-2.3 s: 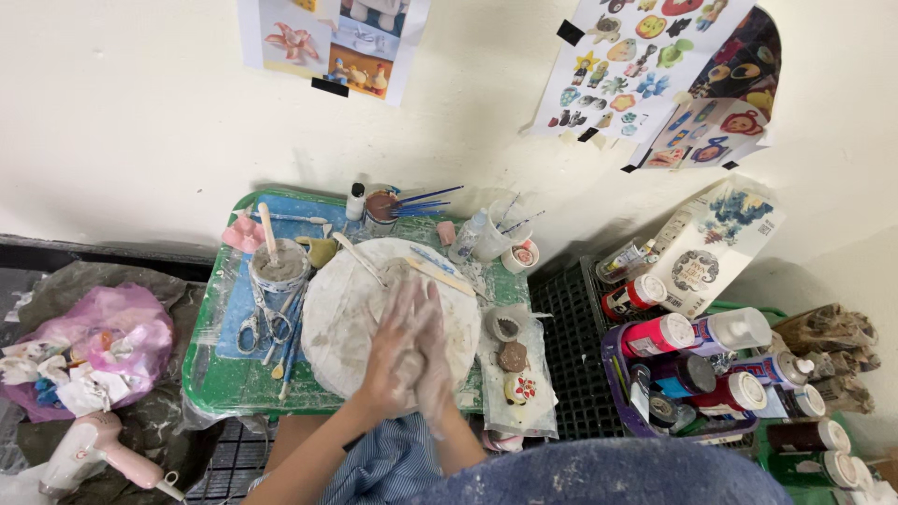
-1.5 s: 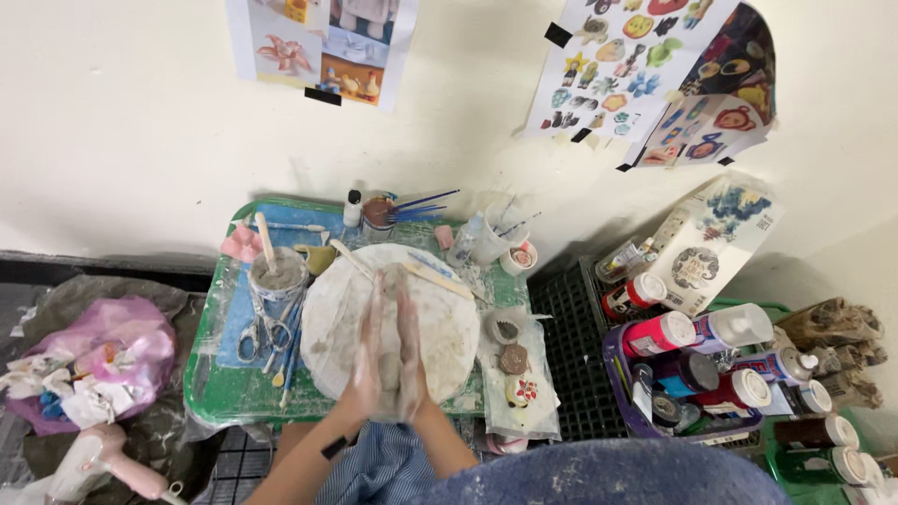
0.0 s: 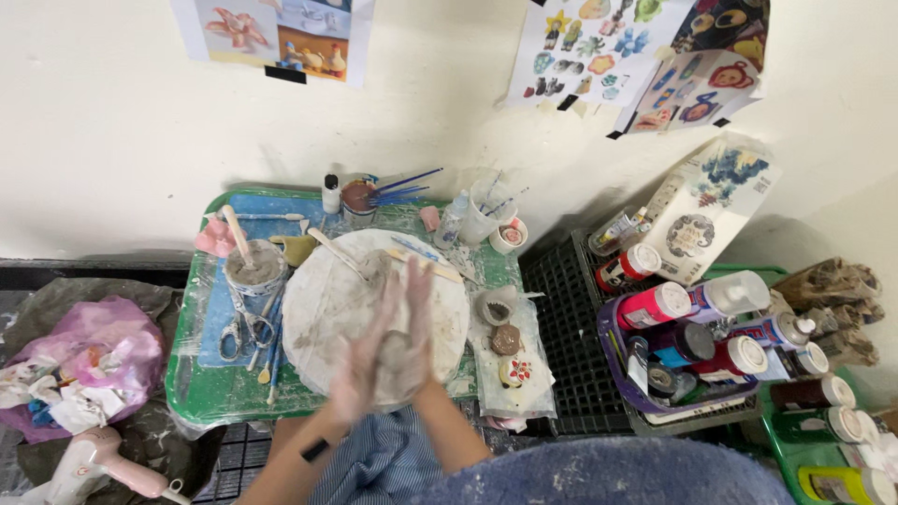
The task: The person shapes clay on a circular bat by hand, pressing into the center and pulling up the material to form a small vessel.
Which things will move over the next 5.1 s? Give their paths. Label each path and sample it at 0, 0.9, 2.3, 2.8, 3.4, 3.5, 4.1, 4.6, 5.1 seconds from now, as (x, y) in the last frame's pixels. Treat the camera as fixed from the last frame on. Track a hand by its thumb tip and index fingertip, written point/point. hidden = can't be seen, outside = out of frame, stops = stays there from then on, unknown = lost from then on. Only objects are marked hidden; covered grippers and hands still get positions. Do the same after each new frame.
large piece of gray clay: (394, 352) (379, 350) (357, 309) (406, 331) (372, 363) (375, 362) (393, 353) (362, 315) (364, 316)
left hand: (335, 336)/(394, 287) (364, 300)/(381, 263) (346, 266)/(384, 260) (396, 323)/(389, 292) (384, 257)/(384, 239) (379, 256)/(385, 242) (219, 417)/(254, 408) (347, 303)/(350, 286) (350, 313)/(363, 296)
right hand: (365, 372)/(395, 308) (362, 338)/(382, 290) (330, 311)/(330, 278) (384, 324)/(382, 319) (359, 377)/(353, 355) (365, 373)/(357, 353) (375, 350)/(374, 337) (361, 340)/(365, 293) (359, 337)/(361, 296)

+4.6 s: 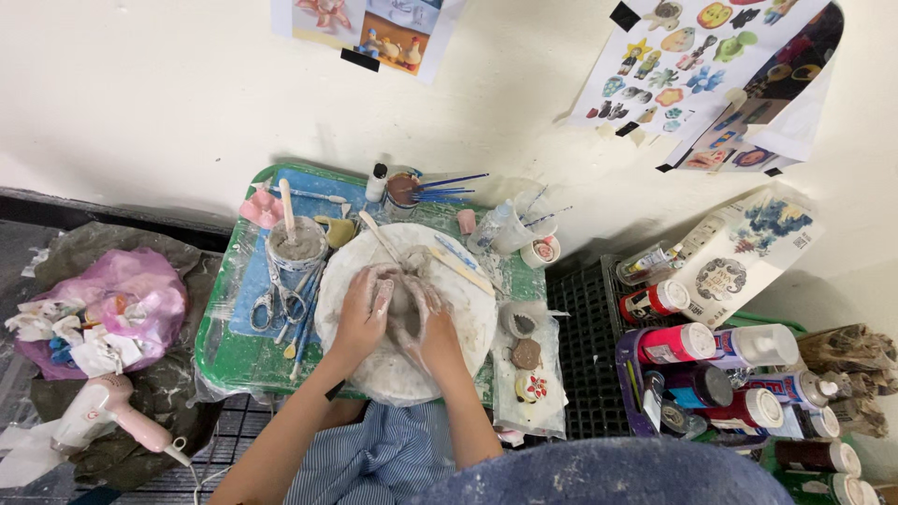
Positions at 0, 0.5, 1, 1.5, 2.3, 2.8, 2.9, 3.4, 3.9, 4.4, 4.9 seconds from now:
large piece of gray clay: (400, 300) (401, 301) (386, 334) (404, 302) (397, 238) (400, 283) (411, 300) (404, 307) (406, 333) (392, 345) (385, 350)
left hand: (388, 286)/(392, 270) (387, 296)/(399, 282) (366, 294)/(396, 279) (389, 262)/(413, 271) (380, 188)/(417, 191) (385, 236)/(423, 239) (404, 262)/(436, 260) (378, 295)/(394, 263) (358, 300)/(397, 264) (370, 298)/(386, 260) (343, 298)/(385, 269)
right hand: (394, 324)/(405, 279) (397, 321)/(405, 281) (377, 309)/(391, 263) (385, 304)/(411, 258) (287, 471)/(269, 471) (433, 312)/(441, 287) (445, 305)/(448, 259) (391, 273)/(406, 228) (394, 338)/(433, 259) (391, 320)/(397, 272) (395, 320)/(404, 279)

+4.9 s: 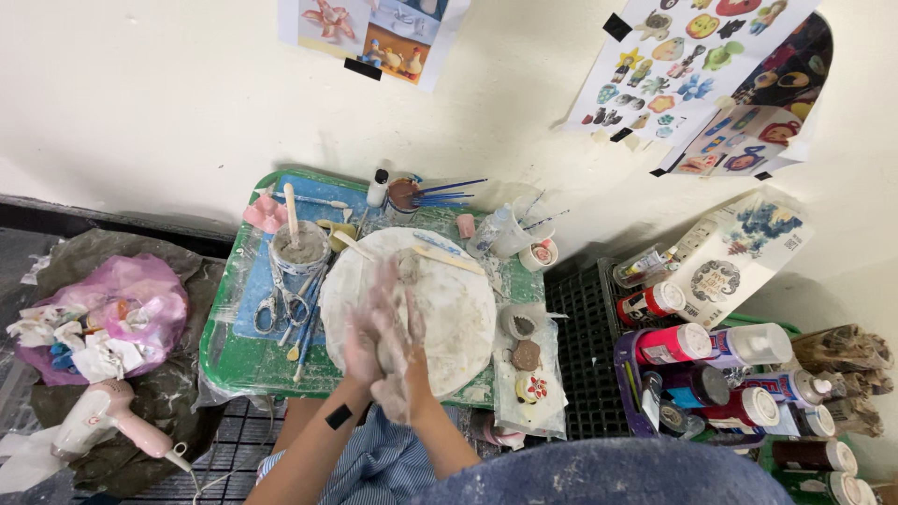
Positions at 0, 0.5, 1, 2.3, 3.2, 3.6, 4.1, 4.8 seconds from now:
large piece of gray clay: (389, 353) (435, 349) hidden (390, 321) hidden hidden hidden (418, 345)
left hand: (347, 302)/(389, 273) (400, 337)/(411, 295) (359, 324)/(353, 278) (352, 336)/(350, 278) (359, 354)/(365, 299) (375, 365)/(362, 320) (362, 344)/(342, 298) (365, 348)/(353, 307)
right hand: (399, 324)/(407, 283) (482, 302)/(468, 277) (385, 338)/(406, 293) (375, 313)/(414, 274) (399, 303)/(428, 265) (395, 306)/(428, 263) (378, 309)/(420, 267) (413, 274)/(445, 234)

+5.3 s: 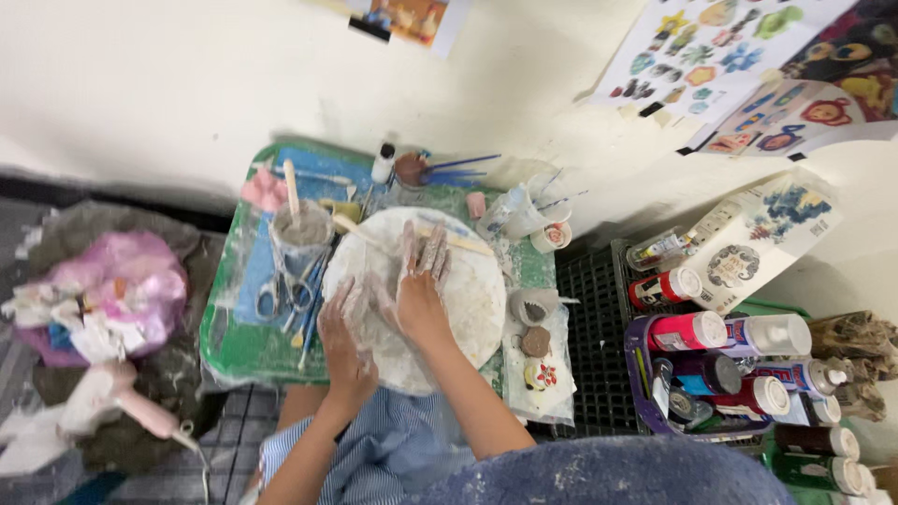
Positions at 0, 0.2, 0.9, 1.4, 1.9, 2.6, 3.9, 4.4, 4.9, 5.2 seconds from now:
large piece of gray clay: (427, 330) (427, 330) (427, 330) (427, 330) (427, 330) (427, 330) (431, 337) (439, 347) (471, 366) (449, 367)
left hand: (368, 336)/(349, 290) (368, 334)/(350, 290) (386, 350)/(358, 300) (385, 341)/(358, 295) (382, 339)/(356, 295) (387, 334)/(366, 292) (419, 371)/(417, 318) (428, 365)/(417, 319) (445, 340)/(443, 301) (428, 310)/(457, 276)
right hand: (367, 281)/(416, 224) (394, 275)/(436, 225) (406, 299)/(453, 255) (388, 291)/(440, 248) (423, 296)/(471, 237) (437, 282)/(472, 241) (431, 346)/(445, 321) (448, 344)/(457, 321) (502, 308)/(480, 338) (496, 304)/(466, 306)

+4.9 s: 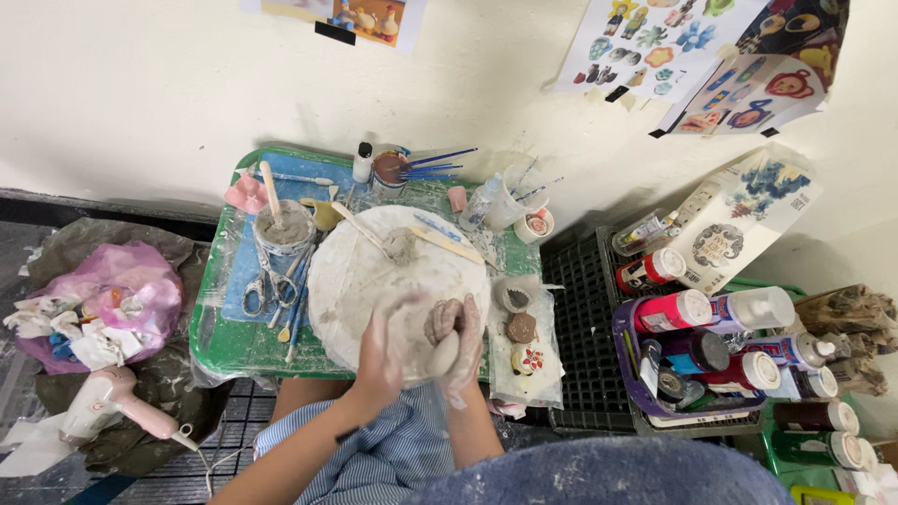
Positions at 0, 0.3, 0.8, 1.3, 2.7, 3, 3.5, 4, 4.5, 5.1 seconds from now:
large piece of gray clay: (443, 352) (419, 353) (406, 361) (402, 369) (439, 316) (418, 318) (413, 309) stops
left hand: (411, 325)/(409, 288) (396, 298)/(425, 265) (352, 305)/(414, 270) (387, 343)/(385, 275) (436, 346)/(429, 302) (410, 324)/(412, 311) (403, 328)/(388, 299) (371, 316)/(352, 280) stops
right hand: (472, 295)/(452, 325) (464, 290)/(435, 294) (433, 292)/(419, 283) (436, 313)/(419, 286) (485, 274)/(467, 258) (425, 308)/(417, 302) (416, 304)/(416, 293) (401, 277)/(408, 243) (432, 255)/(451, 237) (416, 268)/(437, 238)

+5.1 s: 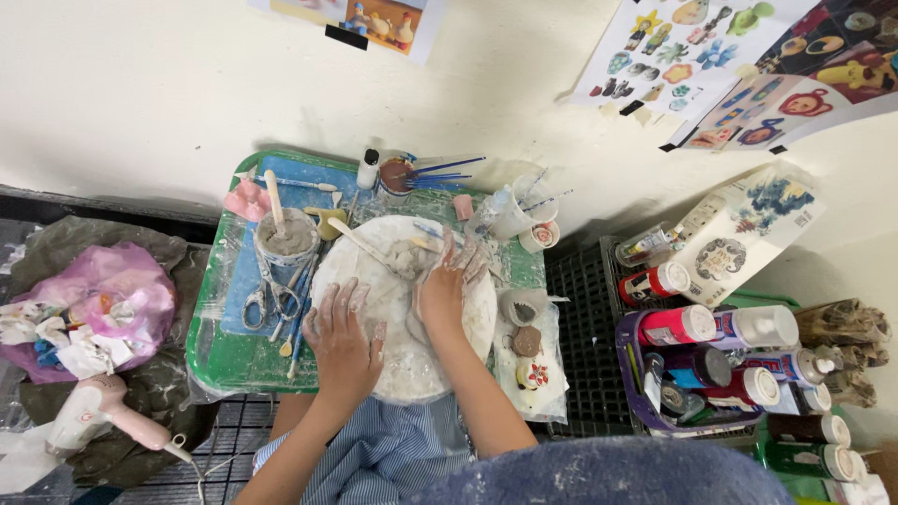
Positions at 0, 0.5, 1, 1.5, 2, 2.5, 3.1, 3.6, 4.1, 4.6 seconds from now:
large piece of gray clay: (427, 321) (427, 321) (427, 321) (427, 321) (427, 321) (427, 321) (427, 321) (427, 321) (431, 327) (480, 353)
left hand: (383, 328)/(360, 289) (385, 329)/(362, 293) (383, 329)/(354, 296) (382, 332)/(361, 297) (383, 333)/(368, 302) (387, 333)/(370, 302) (385, 347)/(359, 300) (391, 348)/(374, 317) (419, 357)/(394, 309) (418, 368)/(395, 303)
right hand: (423, 275)/(444, 245) (419, 278)/(432, 244) (446, 261)/(454, 245) (409, 286)/(429, 270) (452, 250)/(471, 218) (417, 281)/(436, 258) (393, 309)/(413, 289) (446, 312)/(444, 286) (428, 336)/(443, 302) (449, 335)/(458, 318)

